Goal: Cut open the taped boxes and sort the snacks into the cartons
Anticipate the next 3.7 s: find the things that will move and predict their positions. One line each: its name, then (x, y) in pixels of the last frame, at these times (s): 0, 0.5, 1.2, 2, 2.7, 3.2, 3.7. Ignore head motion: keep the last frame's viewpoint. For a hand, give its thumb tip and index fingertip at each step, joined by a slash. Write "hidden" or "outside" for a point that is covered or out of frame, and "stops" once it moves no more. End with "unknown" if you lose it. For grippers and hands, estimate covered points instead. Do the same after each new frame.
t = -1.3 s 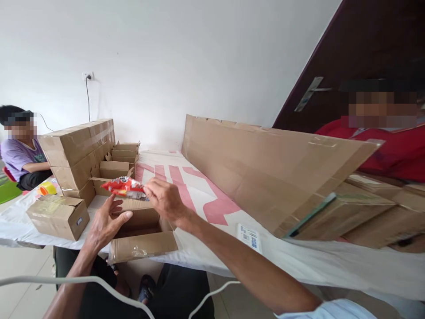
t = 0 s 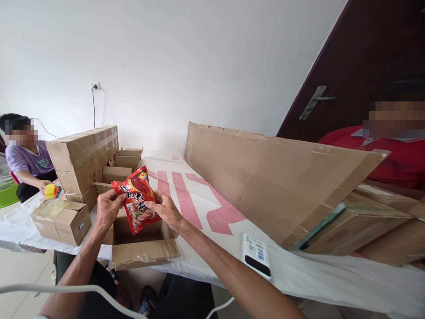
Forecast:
small cardboard box with frayed flaps: (143, 242) (143, 242) (143, 242) (143, 242) (143, 242) (143, 234) (145, 233)
red snack packet: (137, 199) (141, 192) (141, 195) (141, 190) (102, 125) (108, 158) (115, 196)
left hand: (130, 195)/(127, 194) (133, 195)/(128, 197) (135, 200)/(126, 201) (133, 196)/(127, 196) (106, 149)/(91, 147) (107, 170)/(96, 167) (102, 196)/(107, 195)
right hand: (143, 202)/(146, 197) (146, 197)/(146, 190) (150, 194)/(147, 195) (149, 191)/(148, 191) (151, 204)/(152, 196) (165, 216)/(162, 217) (168, 218)/(163, 213)

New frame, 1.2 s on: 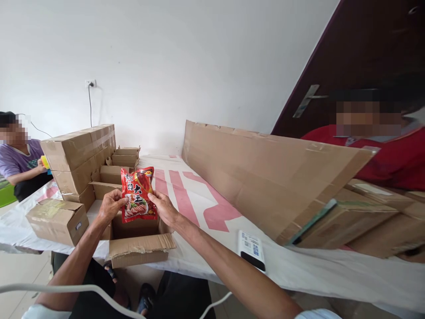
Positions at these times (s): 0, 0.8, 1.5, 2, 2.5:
red snack packet: (138, 194) (138, 189) (98, 124) (105, 158) (112, 196)
left hand: (133, 199)/(123, 201) (130, 196)/(124, 195) (102, 149)/(86, 146) (103, 170)/(92, 167) (100, 196)/(104, 195)
right hand: (147, 193)/(145, 194) (147, 190)/(146, 190) (149, 203)/(149, 195) (162, 215)/(160, 216) (166, 217)/(161, 212)

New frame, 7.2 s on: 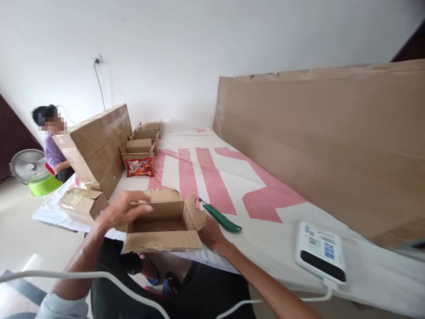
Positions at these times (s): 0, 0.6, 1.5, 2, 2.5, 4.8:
small cardboard box with frayed flaps: (161, 223) (155, 215) (134, 172) stops
green utility knife: (220, 217) (220, 217) (220, 217) (220, 217) (220, 217) (204, 202)
left hand: (149, 206)/(151, 203) (142, 229)/(149, 228) (123, 175)/(127, 173) (121, 175)/(124, 170) (137, 193)/(139, 191) unknown
right hand: (192, 220)/(190, 223) (188, 218)/(187, 220) (188, 216)/(188, 219) (188, 216)/(188, 219) (189, 216)/(188, 220) (207, 205)/(207, 204)

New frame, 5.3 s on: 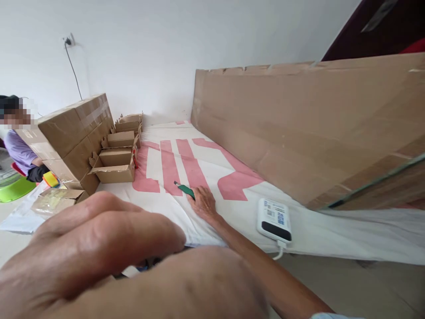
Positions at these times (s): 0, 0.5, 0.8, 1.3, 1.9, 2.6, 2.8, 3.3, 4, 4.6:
green utility knife: (187, 191) (188, 191) (187, 192) (187, 193) (187, 194) (187, 192) (187, 193) (188, 191) (167, 191) (166, 182)
small cardboard box with yellowish tape: (60, 202) (60, 202) (60, 202) (70, 212) (107, 214) (139, 210) (140, 209) (143, 212) stops
right hand: (190, 194)/(190, 193) (190, 194)/(189, 193) (190, 195)/(190, 195) (189, 196)/(190, 196) (190, 196)/(191, 197) (190, 195)/(191, 197) (190, 196)/(191, 198) (190, 195)/(191, 198) (165, 195)/(167, 197) (167, 187)/(166, 189)

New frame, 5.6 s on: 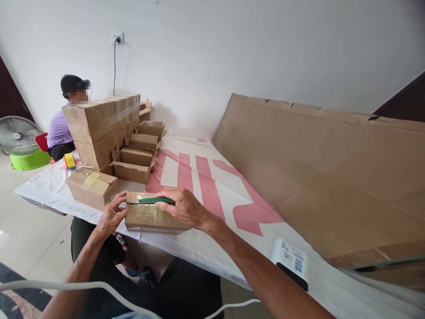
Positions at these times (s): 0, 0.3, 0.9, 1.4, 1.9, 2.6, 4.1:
green utility knife: (153, 200) (150, 200) (146, 194) (173, 195) (222, 190) (220, 215) (220, 215)
small cardboard box with yellowish tape: (155, 214) (156, 215) (156, 213) (154, 211) (154, 209) (154, 206) (159, 208)
right hand: (158, 203)/(152, 201) (155, 202)/(151, 202) (149, 193)/(153, 197) (172, 194)/(178, 198) (216, 193)/(210, 190) (175, 198)/(175, 181) (175, 216)/(178, 190)

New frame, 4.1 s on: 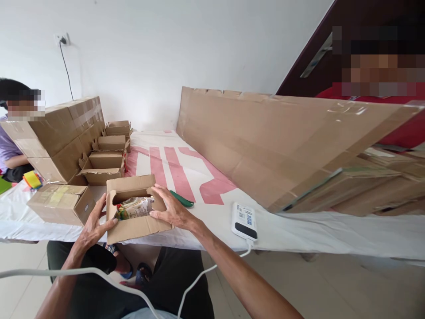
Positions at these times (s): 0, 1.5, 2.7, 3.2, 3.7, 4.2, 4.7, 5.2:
small cardboard box with yellowish tape: (135, 210) (135, 208) (135, 210) (137, 212) (132, 222) stops
clear and red snack bag: (135, 207) (135, 207) (128, 209) (132, 194) (132, 192) (134, 188) (125, 181) (119, 185)
left hand: (115, 217)/(106, 192) (117, 214)/(112, 203) (125, 224)/(115, 198) (123, 220)/(113, 197) (108, 188)/(120, 185) (125, 196)/(120, 172) (122, 192)/(111, 170) (105, 180)/(104, 166)
right hand: (150, 213)/(150, 188) (149, 204)/(148, 202) (146, 199)/(146, 201) (161, 175)/(162, 176) unknown

